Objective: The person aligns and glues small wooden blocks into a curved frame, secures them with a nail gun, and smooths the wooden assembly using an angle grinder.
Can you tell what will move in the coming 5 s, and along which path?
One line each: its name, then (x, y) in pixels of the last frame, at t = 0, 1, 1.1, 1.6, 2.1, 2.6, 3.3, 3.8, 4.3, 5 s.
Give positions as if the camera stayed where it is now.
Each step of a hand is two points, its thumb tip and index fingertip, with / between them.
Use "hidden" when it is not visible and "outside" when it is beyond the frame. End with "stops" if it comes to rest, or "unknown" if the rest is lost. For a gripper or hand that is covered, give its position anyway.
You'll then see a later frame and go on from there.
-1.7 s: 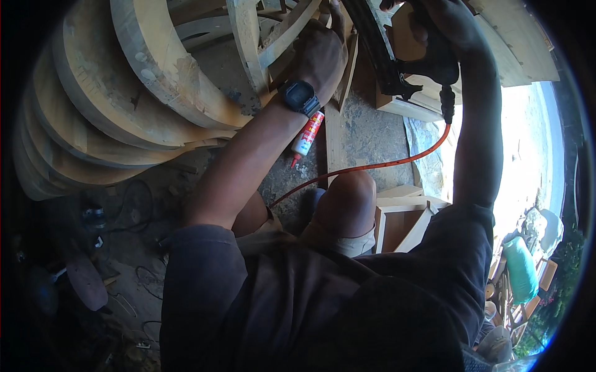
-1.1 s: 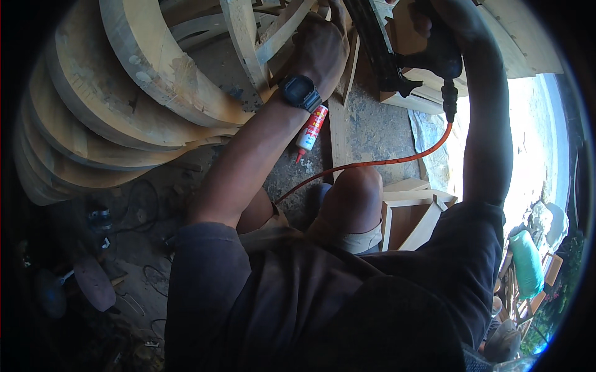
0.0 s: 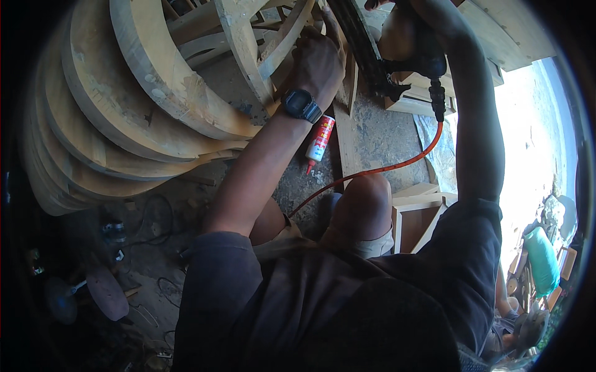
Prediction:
black pneumatic nail gun: (399, 50) (398, 61) (393, 61) (389, 61) (388, 64) (388, 64) (423, 77) (392, 75) (377, 85) (432, 65)
left hand: (329, 47)/(321, 9) (335, 48)/(323, 12) (336, 48)/(328, 12) (333, 59)/(322, 37) (330, 61)/(319, 45) (332, 63)/(320, 50) (334, 79)/(336, 59) (241, 37)/outside (252, 27)/(163, 11) (314, 58)/(240, 5)
right hand: outside outside outside outside outside outside (430, 41)/(410, 39) (395, 55)/(386, 63) (377, 64)/(375, 76) (468, 71)/(445, 55)

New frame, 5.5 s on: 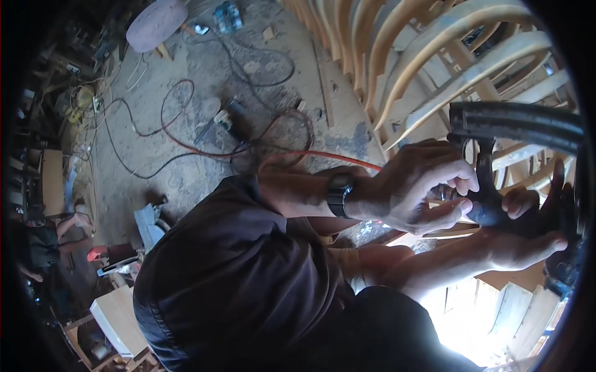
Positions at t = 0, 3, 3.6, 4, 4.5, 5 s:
black pneumatic nail gun: (521, 177) hidden hidden hidden (394, 185) (394, 185)
angle grinder with sanding disc: (233, 121) outside (529, 349) (509, 300) (510, 274) (511, 266)
left hand: (459, 207)/(466, 187) outside (472, 286)/(477, 271) (460, 278)/(475, 260) (459, 281)/(463, 274) (465, 279)/(468, 271)
right hand: (570, 238)/(559, 174) (341, 117)/(340, 103) (522, 274)/(525, 262) (508, 285)/(506, 272) (503, 260)/(496, 249) (501, 254)/(494, 247)

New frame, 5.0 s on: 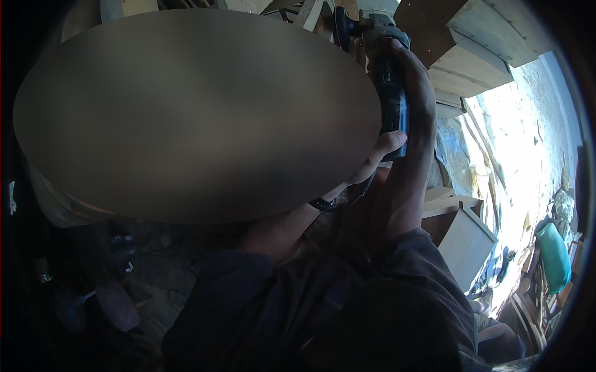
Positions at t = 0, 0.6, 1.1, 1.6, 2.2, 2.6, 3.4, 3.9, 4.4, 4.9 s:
left hand: (403, 136)/(399, 114) (401, 135)/(397, 117) (392, 132)/(390, 113) (394, 137)/(391, 108) (392, 132)/(393, 113) (389, 134)/(390, 113) (386, 136)/(388, 117) (386, 134)/(388, 113) (387, 135)/(388, 113) (396, 128)/(395, 117)
right hand: (393, 45)/(382, 51) (392, 45)/(382, 53) (387, 43)/(380, 48) (393, 38)/(383, 37) (393, 40)/(385, 39) (389, 41)/(382, 39) (390, 37)/(381, 35) (390, 40)/(380, 39) (391, 36)/(379, 36) (400, 44)/(388, 45)

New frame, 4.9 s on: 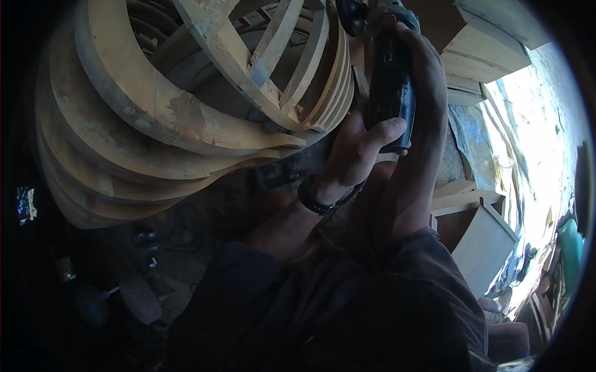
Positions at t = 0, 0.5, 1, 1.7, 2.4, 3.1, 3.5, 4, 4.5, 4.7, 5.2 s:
angle grinder with sanding disc: (391, 73) (391, 73) (385, 67) (381, 72) (377, 71) (376, 69) (376, 69) (379, 74) (380, 75) (375, 71) (381, 75)
left hand: (401, 123)/(403, 109) (409, 126)/(407, 113) (404, 124)/(404, 113) (395, 125)/(394, 111) (388, 123)/(392, 109) (385, 123)/(389, 108) (385, 126)/(388, 109) (390, 126)/(393, 112) (386, 124)/(390, 111) (381, 125)/(389, 109) (389, 121)/(393, 109)
right hand: (402, 26)/(391, 29) (393, 27)/(380, 30) (389, 22)/(380, 28) (381, 23)/(378, 25) (376, 19)/(372, 24) (379, 17)/(373, 17) (377, 15)/(371, 13) (379, 19)/(372, 22) (381, 26)/(375, 26) (376, 19)/(377, 24) (383, 19)/(376, 24)

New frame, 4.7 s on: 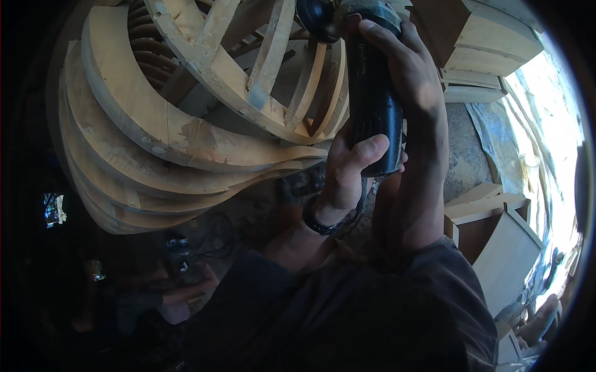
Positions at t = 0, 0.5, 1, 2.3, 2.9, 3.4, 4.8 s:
angle grinder with sanding disc: (372, 80) (380, 83) (380, 87) (385, 86) (381, 85) (381, 83) (368, 73)
left hand: (378, 137)/(393, 117) (386, 132)/(397, 117) (388, 131)/(399, 119) (398, 134)/(404, 124) (392, 134)/(400, 119) (393, 135)/(398, 118) (384, 130)/(388, 108)
right hand: (365, 25)/(373, 28) (372, 23)/(371, 29) (376, 32)/(375, 34) (382, 31)/(379, 37) (378, 31)/(377, 35) (380, 29)/(378, 34) (367, 14)/(362, 16)

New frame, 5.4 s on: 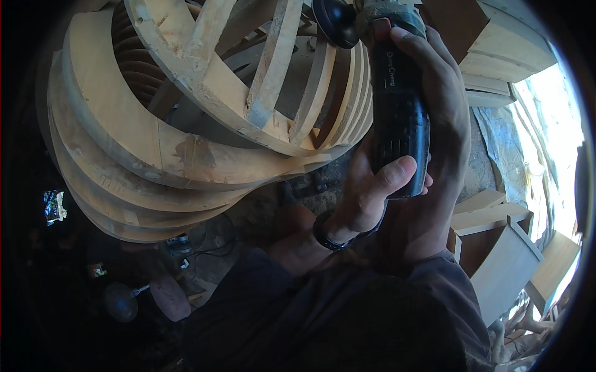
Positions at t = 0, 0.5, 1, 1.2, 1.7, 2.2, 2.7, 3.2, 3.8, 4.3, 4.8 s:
angle grinder with sanding disc: (399, 93) (406, 84) (405, 81) (407, 81) (406, 82) (392, 90) (390, 83) (387, 87) (395, 89) (390, 93) (384, 85)
left hand: (410, 160)/(417, 136) (408, 143)/(417, 129) (422, 161)/(418, 137) (428, 167)/(422, 140) (423, 161)/(421, 136) (403, 162)/(409, 140) (395, 153)/(406, 144) (390, 150)/(407, 136) (396, 154)/(413, 134) (392, 164)/(405, 138) (391, 163)/(407, 133)
right hand: (401, 31)/(390, 28) (414, 29)/(406, 34) (408, 30)/(397, 34) (410, 23)/(400, 28) (403, 22)/(401, 28) (393, 30)/(393, 25) (385, 26)/(397, 26) (383, 26)/(392, 28) (395, 28)/(399, 32) (390, 27)/(391, 29) (383, 12)/(380, 14)

